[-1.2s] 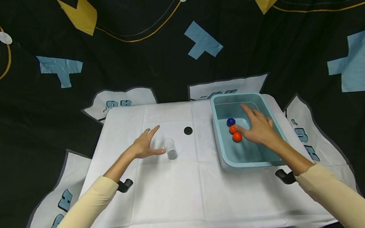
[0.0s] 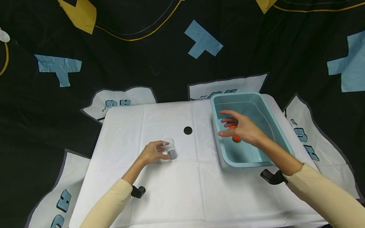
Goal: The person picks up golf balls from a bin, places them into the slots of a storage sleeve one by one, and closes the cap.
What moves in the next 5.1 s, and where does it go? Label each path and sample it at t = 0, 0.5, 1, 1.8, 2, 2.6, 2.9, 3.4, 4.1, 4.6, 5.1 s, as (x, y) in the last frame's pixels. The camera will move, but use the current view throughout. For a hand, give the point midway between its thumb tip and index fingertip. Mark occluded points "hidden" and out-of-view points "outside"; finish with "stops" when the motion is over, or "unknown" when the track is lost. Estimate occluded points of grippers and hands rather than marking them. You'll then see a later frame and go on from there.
clear plastic tube sleeve: (171, 148) (171, 147) (177, 144) (179, 140) (179, 140) (177, 139) (176, 139) (175, 139) (174, 138) (178, 134) (185, 129)
orange golf ball: (236, 138) (236, 138) (236, 138) (236, 138) (236, 138) (236, 138) (236, 138) (236, 138) (239, 133) (239, 127) (231, 118)
left hand: (170, 151) (173, 150) (177, 146) (177, 144) (178, 144) (176, 142) (174, 142) (174, 143) (173, 141) (177, 136) (185, 133)
right hand: (220, 123) (222, 124) (230, 112) (239, 106) (241, 110) (240, 125) (239, 130) (238, 132) (238, 131) (237, 124) (229, 115)

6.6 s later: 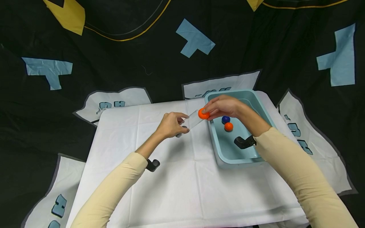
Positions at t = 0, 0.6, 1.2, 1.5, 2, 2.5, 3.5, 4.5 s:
clear plastic tube sleeve: (190, 123) (190, 123) (190, 124) (190, 123) (187, 123) (185, 123) (183, 125) (182, 123)
orange golf ball: (204, 113) (201, 115) (201, 116) (186, 126) hidden hidden (175, 128) (175, 127)
left hand: (190, 124) (190, 125) (190, 126) (190, 125) (186, 124) (183, 125) stops
right hand: (204, 111) (201, 112) (202, 113) (201, 113) (206, 109) (224, 110) (232, 121) (229, 123)

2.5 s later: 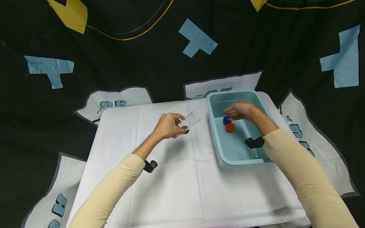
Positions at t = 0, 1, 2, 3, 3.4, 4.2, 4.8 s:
orange golf ball: (230, 127) (230, 127) (229, 127) (230, 128) (231, 127) (227, 115) (209, 111)
right hand: (226, 110) (234, 122) (231, 124) (231, 124) (232, 123) (227, 111) (210, 108)

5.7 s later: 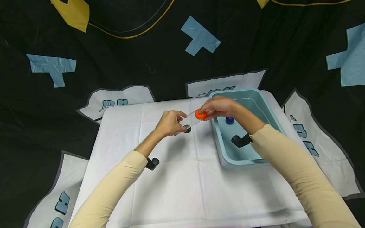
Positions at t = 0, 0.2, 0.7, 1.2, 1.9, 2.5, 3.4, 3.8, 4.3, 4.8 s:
orange golf ball: (200, 114) (200, 114) (200, 116) (197, 117) (185, 124) (183, 125) (182, 126) (183, 123) (185, 125) (186, 126)
right hand: (200, 111) (199, 112) (199, 114) (199, 114) (203, 108) (223, 102) (238, 116) (236, 117) (234, 117) (232, 117)

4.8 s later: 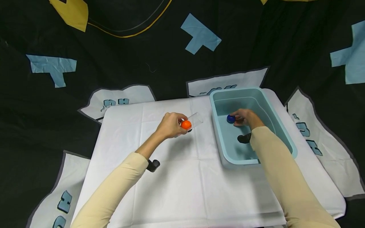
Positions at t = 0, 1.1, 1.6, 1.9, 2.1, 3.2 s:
blue golf ball: (231, 118) (227, 106) (217, 104) (209, 110) (207, 112) (191, 118)
right hand: (233, 116) (229, 101) (216, 101) (207, 107) (205, 109) (200, 112)

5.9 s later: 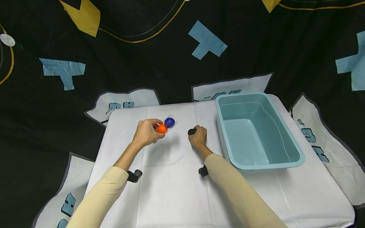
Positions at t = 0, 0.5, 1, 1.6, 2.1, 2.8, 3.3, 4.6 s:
clear plastic tube sleeve: (164, 127) (165, 127) (165, 126) (172, 125) (176, 127) (179, 127) (183, 126) (182, 127)
orange golf ball: (162, 129) (163, 129) (163, 127) (170, 126) (175, 128) (178, 127) (181, 127) (181, 127)
blue golf ball: (169, 122) (170, 122) (170, 121) (178, 120) (182, 122) (185, 122) (188, 121) (188, 122)
round black cap: (192, 132) (190, 126) (185, 113) (190, 115) (195, 116) (193, 116) (195, 116) (195, 119)
left hand: (165, 129) (165, 130) (166, 128) (173, 127) (178, 129) (181, 128) (184, 128) (184, 128)
right hand: (193, 132) (190, 127) (186, 114) (190, 116) (193, 118) (190, 118) (191, 118) (193, 116)

